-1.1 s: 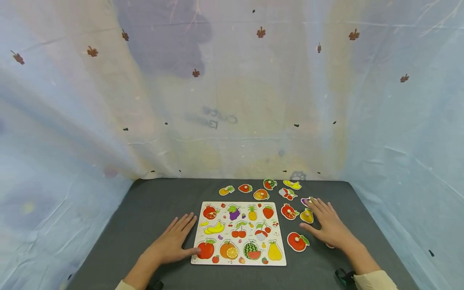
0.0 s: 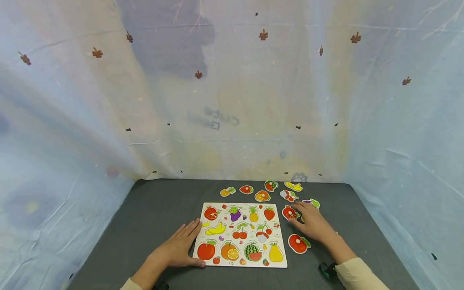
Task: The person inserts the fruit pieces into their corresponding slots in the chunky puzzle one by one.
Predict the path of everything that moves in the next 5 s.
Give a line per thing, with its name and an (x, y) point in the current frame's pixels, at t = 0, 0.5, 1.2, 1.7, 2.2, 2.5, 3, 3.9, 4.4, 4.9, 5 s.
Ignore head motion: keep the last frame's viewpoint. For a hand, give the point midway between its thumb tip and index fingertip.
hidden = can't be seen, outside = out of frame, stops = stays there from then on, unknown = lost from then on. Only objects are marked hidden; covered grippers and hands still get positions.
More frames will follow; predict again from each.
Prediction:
red pomegranate puzzle piece: (290, 213) (290, 213) (287, 212) (277, 209) (265, 209) (255, 208) (243, 208) (227, 209) (220, 209) (215, 211) (215, 211)
right hand: (287, 214) (288, 214) (287, 215) (276, 211) (263, 212) (254, 211) (241, 211) (224, 211) (219, 211) (214, 212) (214, 213)

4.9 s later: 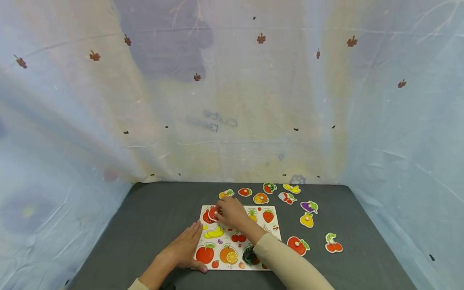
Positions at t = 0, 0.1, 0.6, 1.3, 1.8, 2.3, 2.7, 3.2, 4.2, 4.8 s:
right hand: (213, 215) (212, 215) (209, 216) (207, 217) (206, 217) (207, 217) (213, 218) (222, 216) (248, 212) (266, 210)

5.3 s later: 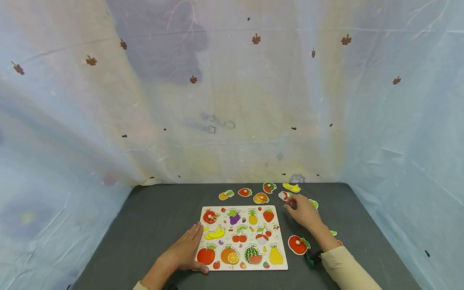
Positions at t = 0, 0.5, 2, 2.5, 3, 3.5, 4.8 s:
purple grape puzzle piece: (312, 204) (312, 204) (306, 205) (301, 201) (291, 202) (281, 205) (251, 214)
right hand: (284, 208) (298, 205) (309, 207) (302, 203) (291, 204) (280, 207) (248, 216)

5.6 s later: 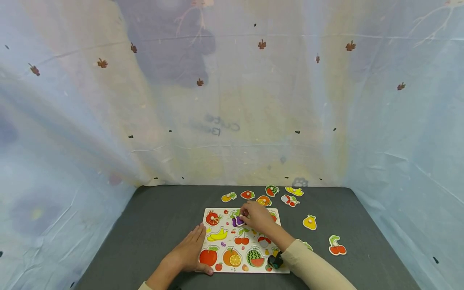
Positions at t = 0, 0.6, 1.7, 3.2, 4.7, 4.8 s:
right hand: (237, 219) (234, 219) (233, 221) (270, 201) (250, 198) (248, 198)

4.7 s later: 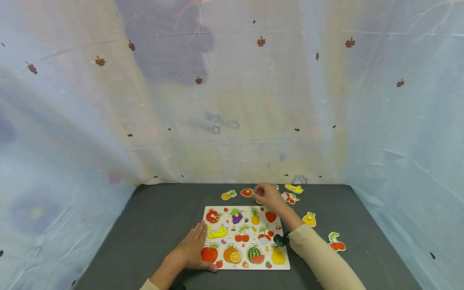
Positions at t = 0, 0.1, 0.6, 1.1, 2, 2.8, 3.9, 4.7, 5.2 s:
yellow pineapple puzzle piece: (228, 195) (228, 195) (228, 195) (228, 195) (228, 195) (228, 198) (233, 197) (242, 198) (248, 202)
right hand: (250, 196) (247, 196) (236, 195) (231, 196) (225, 196) (223, 199) (229, 197) (238, 198) (244, 203)

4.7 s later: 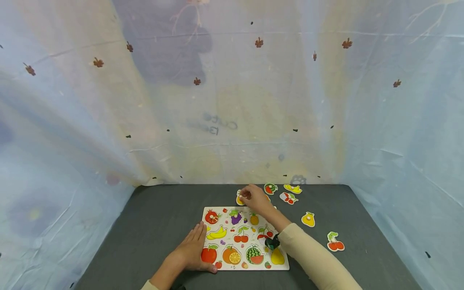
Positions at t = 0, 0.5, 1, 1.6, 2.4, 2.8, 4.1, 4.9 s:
yellow pineapple puzzle piece: (241, 198) (247, 202) (253, 208) (254, 216) stops
right hand: (237, 199) (243, 203) (249, 210) (251, 216) (249, 219) (250, 219) (245, 204) (244, 195)

